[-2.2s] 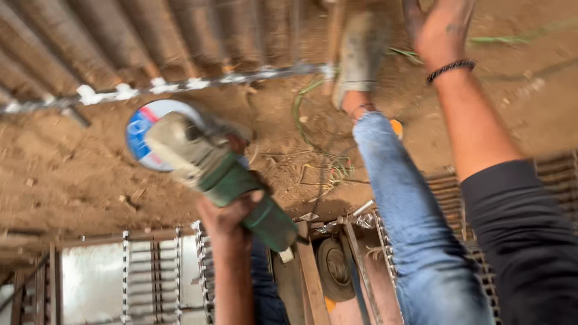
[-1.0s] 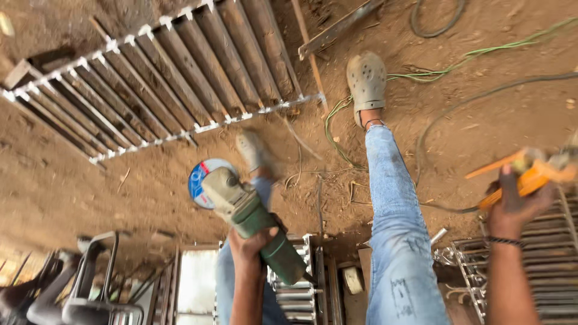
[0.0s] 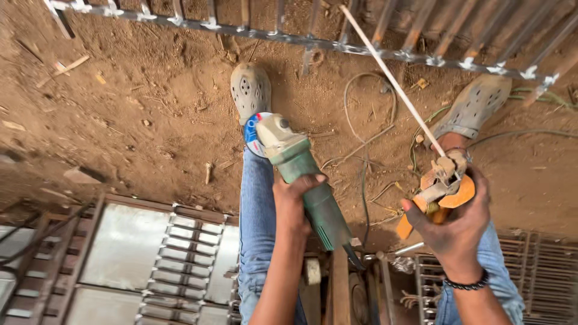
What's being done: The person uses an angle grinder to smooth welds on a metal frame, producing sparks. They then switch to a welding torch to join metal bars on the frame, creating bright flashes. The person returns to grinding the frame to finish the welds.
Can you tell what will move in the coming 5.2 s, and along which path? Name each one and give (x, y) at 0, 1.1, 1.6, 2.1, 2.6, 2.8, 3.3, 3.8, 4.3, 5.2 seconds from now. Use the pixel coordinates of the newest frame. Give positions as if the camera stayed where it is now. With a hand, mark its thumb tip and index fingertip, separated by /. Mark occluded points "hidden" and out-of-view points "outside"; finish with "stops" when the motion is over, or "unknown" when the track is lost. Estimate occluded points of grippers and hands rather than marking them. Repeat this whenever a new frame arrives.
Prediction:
green angle grinder: (300, 173) (290, 169) (291, 166) (292, 165) (296, 166) (295, 166) (295, 164) (297, 165) stops
orange welding electrode holder with rod: (444, 188) (417, 178) (412, 172) (412, 171) (418, 169) (422, 169) (414, 167) stops
left hand: (316, 177)/(308, 164) (309, 173)/(301, 162) (311, 171)/(306, 164) (311, 170)/(308, 162) (313, 169)/(309, 161) (313, 169)/(309, 161) (315, 168)/(310, 162) (317, 167)/(305, 150) (315, 168)/(297, 148) (317, 170)/(301, 152)
right hand: (401, 197)/(466, 159) (399, 183)/(438, 152) (396, 182)/(437, 154) (398, 181)/(438, 150) (400, 179)/(437, 149) (403, 179)/(441, 151) (397, 175)/(432, 146) stops

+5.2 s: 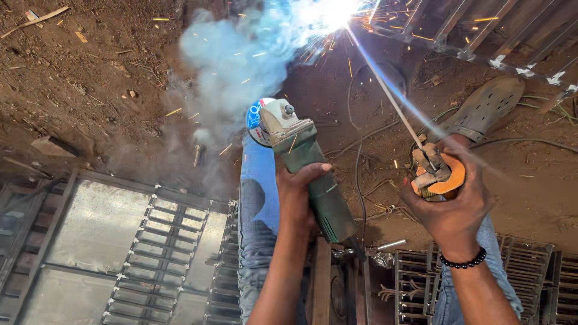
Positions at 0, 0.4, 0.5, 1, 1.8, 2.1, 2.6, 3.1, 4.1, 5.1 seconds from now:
green angle grinder: (303, 162) (298, 156) (299, 162) (307, 140) (285, 115) (276, 113) (265, 109) (270, 109) (269, 108) (276, 108)
orange welding electrode holder with rod: (438, 172) (465, 161) (480, 167) outside outside outside outside outside outside outside
left hand: (323, 169)/(304, 149) (317, 157)/(304, 141) (318, 159)/(311, 150) (329, 143)/(326, 136) (303, 110)/(312, 111) (293, 107)/(301, 107) (280, 102)/(297, 104) (282, 102)/(301, 105) (281, 101)/(302, 103) (289, 101)/(308, 104)
right hand: (405, 177)/(450, 149) (426, 165)/(488, 140) (436, 167)/(500, 145) (532, 133)/outside outside outside outside outside outside outside

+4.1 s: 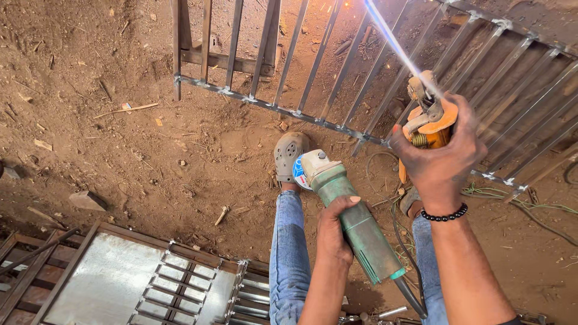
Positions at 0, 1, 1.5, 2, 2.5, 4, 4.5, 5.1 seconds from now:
green angle grinder: (341, 202) (344, 202) (345, 201) (346, 203) (345, 202) (346, 203) (345, 209) (350, 217)
orange welding electrode holder with rod: (430, 117) (431, 116) (435, 115) (434, 115) (434, 114) (433, 116) (458, 126) (462, 206)
left hand: (351, 201)/(357, 200) (354, 201)/(360, 201) (355, 201)/(361, 201) (355, 201)/(361, 201) (355, 201)/(361, 201) (355, 202)/(360, 201) (354, 205)/(359, 204) (361, 212)/(362, 213)
right hand: (399, 130)/(448, 100) (401, 127)/(450, 99) (402, 127)/(449, 100) (401, 125)/(446, 99) (406, 125)/(453, 97) (401, 124)/(446, 99) (425, 125)/(469, 106) (446, 200)/(466, 186)

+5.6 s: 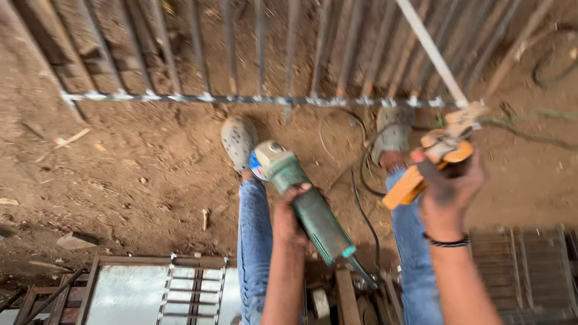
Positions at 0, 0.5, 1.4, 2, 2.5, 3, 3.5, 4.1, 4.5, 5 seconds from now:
green angle grinder: (294, 192) (300, 197) (327, 211) (359, 201) (353, 189) (349, 142) (355, 136) (331, 135) (328, 132) (327, 127)
orange welding electrode holder with rod: (438, 155) outside (439, 223) (433, 181) (433, 181) (433, 181) (433, 181) hidden hidden hidden
left hand: (303, 188)/(311, 188) (307, 192)/(311, 189) (340, 219)/(334, 215) (379, 219)/(367, 209) (370, 217)/(344, 191) (346, 199)/(339, 199) (343, 193)/(340, 195) (339, 144)/(327, 143) (338, 137)/(330, 138) (336, 136)/(331, 136)
right hand: (422, 154)/(448, 137) outside (450, 211)/(455, 217) (384, 228)/(375, 206) (346, 199)/(340, 185) (334, 146)/(342, 131) (338, 139)/(346, 129) (332, 142)/(342, 127) (340, 132)/(347, 123) (346, 129)/(347, 125)

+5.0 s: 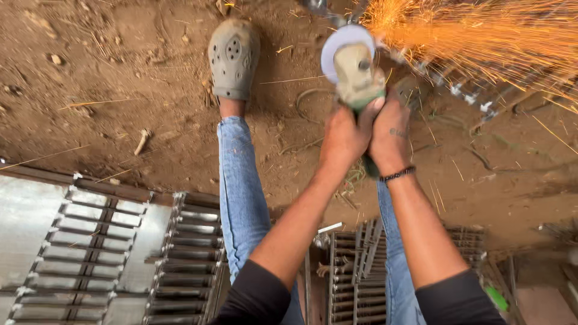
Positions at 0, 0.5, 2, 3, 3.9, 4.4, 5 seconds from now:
green angle grinder: (359, 93) (355, 94) (352, 87) (354, 93) (427, 31) outside outside
left hand: (379, 106)/(361, 104) (374, 106)/(357, 117) (375, 94)/(353, 110) (381, 96)/(356, 111) (471, 30)/(431, 26) outside outside
right hand: (378, 102)/(377, 98) (370, 105)/(373, 104) (365, 96)/(379, 96) (371, 97)/(373, 106) (397, 63)/(445, 35) outside outside

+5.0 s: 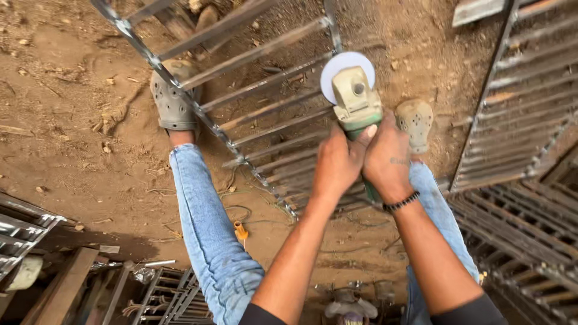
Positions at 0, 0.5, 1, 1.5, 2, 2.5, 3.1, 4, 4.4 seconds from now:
green angle grinder: (359, 116) (361, 117) (361, 112) (357, 106) (356, 107) (354, 107) (351, 105) (393, 121) (382, 116)
left hand: (372, 131)/(353, 129) (373, 130)/(357, 123) (373, 127)/(354, 124) (370, 127)/(356, 125) (370, 126)/(352, 132) (368, 123)/(351, 133) (366, 121)/(349, 133) (355, 196)/(357, 175) (370, 193)/(353, 145)
right hand: (370, 125)/(381, 112) (366, 128)/(382, 113) (368, 128)/(381, 119) (362, 127)/(376, 116) (362, 124)/(375, 110) (359, 121)/(371, 111) (359, 120)/(369, 111) (371, 125)/(385, 112) (355, 120)/(388, 105)

